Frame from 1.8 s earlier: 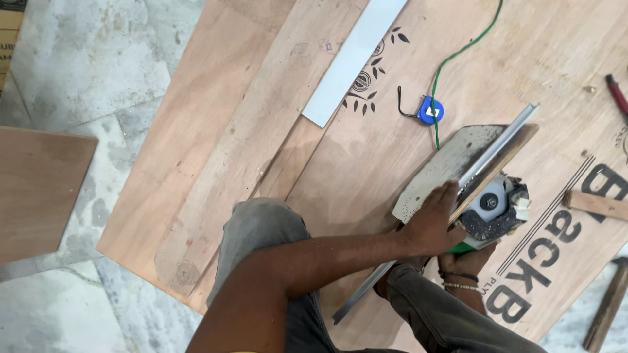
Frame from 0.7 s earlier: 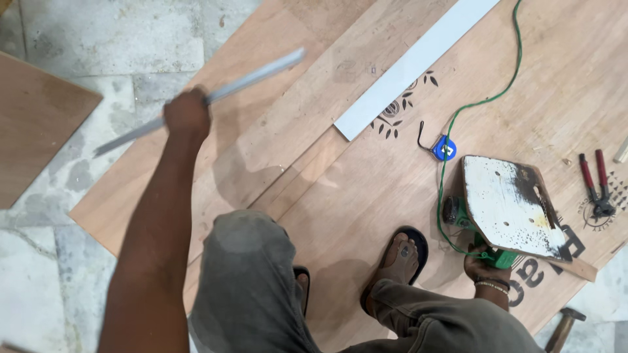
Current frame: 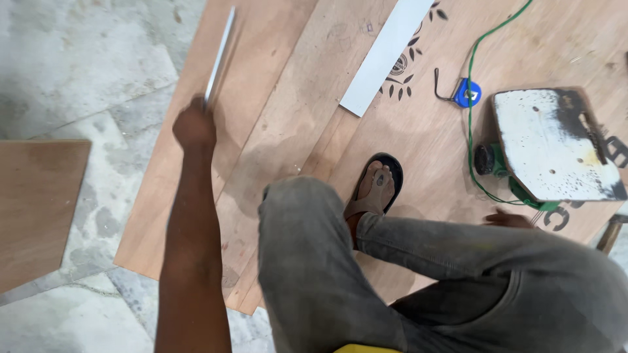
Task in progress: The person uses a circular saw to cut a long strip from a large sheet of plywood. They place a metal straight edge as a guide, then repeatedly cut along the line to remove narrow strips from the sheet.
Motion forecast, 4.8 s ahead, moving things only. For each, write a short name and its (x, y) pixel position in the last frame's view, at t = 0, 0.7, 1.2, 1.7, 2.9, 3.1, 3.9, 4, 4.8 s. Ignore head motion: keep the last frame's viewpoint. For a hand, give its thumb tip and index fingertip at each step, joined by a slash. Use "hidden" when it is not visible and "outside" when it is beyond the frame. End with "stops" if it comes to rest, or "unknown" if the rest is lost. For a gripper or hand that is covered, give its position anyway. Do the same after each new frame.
silver aluminium channel strip: (204, 113) (293, 45) (325, 29) (364, 13) (380, 6) stops
long plywood guide plank: (319, 78) (319, 78) (319, 78) (319, 78) (434, 46) (433, 41) (429, 38) (428, 39) (405, 59)
left hand: (212, 108)/(205, 99) (300, 43)/(286, 21) (322, 40)/(313, 15) (367, 20)/outside (408, 33)/(407, 16) stops
right hand: (459, 215)/(463, 216) (402, 207)/(415, 204) (415, 198)/(425, 199) (372, 159)/(373, 160) (369, 140)/(364, 138) (360, 140)/(354, 138) (365, 138)/(358, 135) (365, 135)/(357, 132) (388, 127)/(379, 125)

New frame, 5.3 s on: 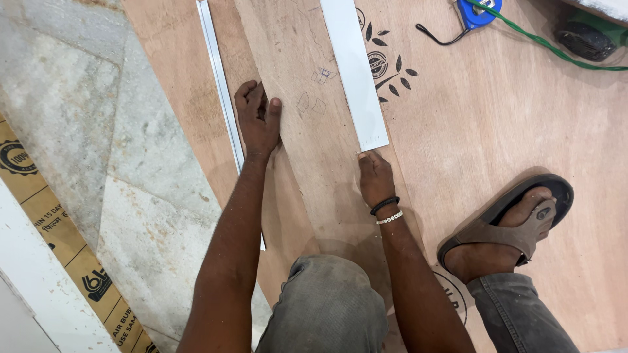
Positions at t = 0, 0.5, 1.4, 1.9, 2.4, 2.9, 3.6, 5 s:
green circular saw with wooden base plate: (592, 27) (592, 27) (592, 27) (592, 27) outside outside (387, 166) (391, 161)
long plywood guide plank: (310, 96) (296, 76) (282, 57) stops
left hand: (279, 97)/(264, 82) (280, 96)/(264, 80) (307, 54)/(265, 41) (306, 50)/(267, 31) (306, 79)/(267, 60) (298, 71)/(258, 56) (300, 76)/(261, 61) (300, 77)/(262, 62)
right hand: (363, 155)/(358, 164) (359, 147)/(360, 155) (372, 155)/(372, 157) (575, 47)/(578, 54) outside outside (441, 237)/(415, 225) (430, 230)/(404, 219)

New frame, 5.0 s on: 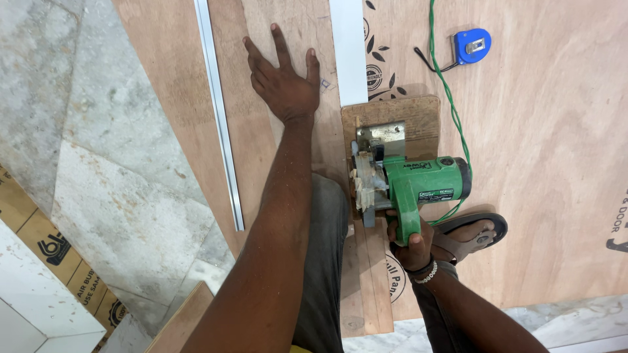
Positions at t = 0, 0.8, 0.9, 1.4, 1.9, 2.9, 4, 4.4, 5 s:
green circular saw with wooden base plate: (402, 175) (401, 175) (402, 174) (401, 173) (451, 168) (420, 185) (403, 160) (406, 141) (403, 128)
left hand: (310, 50)/(271, 27) (310, 51)/(271, 29) (310, 51)/(271, 29) (311, 53)/(270, 31) (311, 51)/(275, 33) (314, 52)/(276, 33) (324, 50)/(286, 20) (326, 40)/(288, 7) (329, 28)/outside
right hand: (420, 235)/(391, 212) (420, 236)/(392, 214) (421, 236)/(393, 216) (419, 234)/(391, 209) (503, 217)/(451, 200) (451, 236)/(419, 217) (423, 202)/(394, 198) (420, 189)/(393, 183) (416, 172)/(390, 167)

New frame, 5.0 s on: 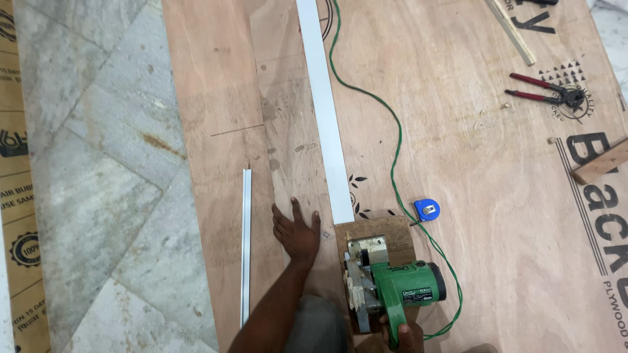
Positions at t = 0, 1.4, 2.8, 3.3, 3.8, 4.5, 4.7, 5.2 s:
green circular saw with wooden base plate: (388, 280) (383, 270) (371, 223) (364, 200) (358, 181) (353, 177) (354, 184) (371, 197)
left hand: (316, 213)/(291, 199) (301, 184)/(273, 176) (299, 196)/(280, 186) unknown
right hand: (407, 319)/(387, 321) (407, 310)/(384, 312) (390, 244)/(370, 255) (382, 220)/(363, 239) (374, 197)/(359, 220) (367, 191)/(352, 210) (368, 201)/(354, 224) (389, 214)/(373, 237)

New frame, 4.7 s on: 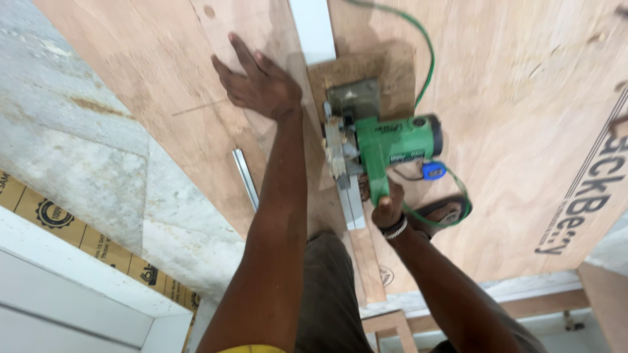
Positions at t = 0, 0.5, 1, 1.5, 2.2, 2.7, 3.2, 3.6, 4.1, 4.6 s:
green circular saw with wooden base plate: (376, 135) (403, 162) (418, 162) (404, 138) (421, 3) outside outside outside outside hidden
left hand: (256, 55)/(232, 36) (279, 77)/(255, 60) (290, 85)/(263, 67) (279, 52)/(253, 33) (281, 29)/(252, 7) (283, 20)/outside outside outside outside outside
right hand: (389, 198)/(366, 189) (411, 226)/(385, 212) (430, 216)/(408, 198) (420, 195)/(392, 186) (434, 89)/(395, 83) (437, 55)/(392, 49) (467, 61)/(419, 45) (457, 36)/(413, 40) (464, 2)/(412, 13) outside

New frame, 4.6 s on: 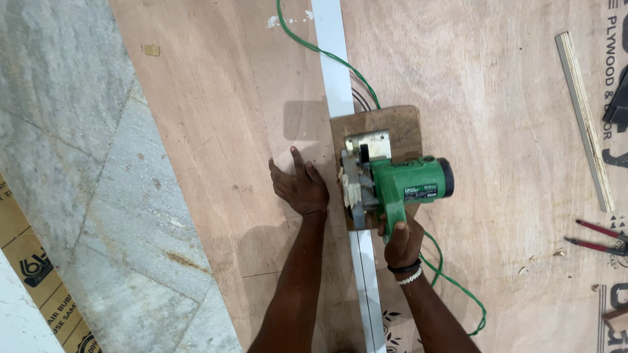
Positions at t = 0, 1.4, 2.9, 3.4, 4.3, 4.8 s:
green circular saw with wooden base plate: (388, 178) (517, 123) (514, 132) (507, 135) (350, 129) (341, 130)
left hand: (307, 163)/(291, 146) (306, 155)/(290, 143) (303, 151)/(286, 141) (299, 158)/(282, 150) (298, 165)/(279, 154) (293, 164)/(272, 153)
right hand: (404, 221)/(382, 215) (532, 171)/(522, 167) (415, 216)/(412, 216) (522, 180)/(508, 175) (414, 160)/(387, 167) (413, 165)/(384, 168)

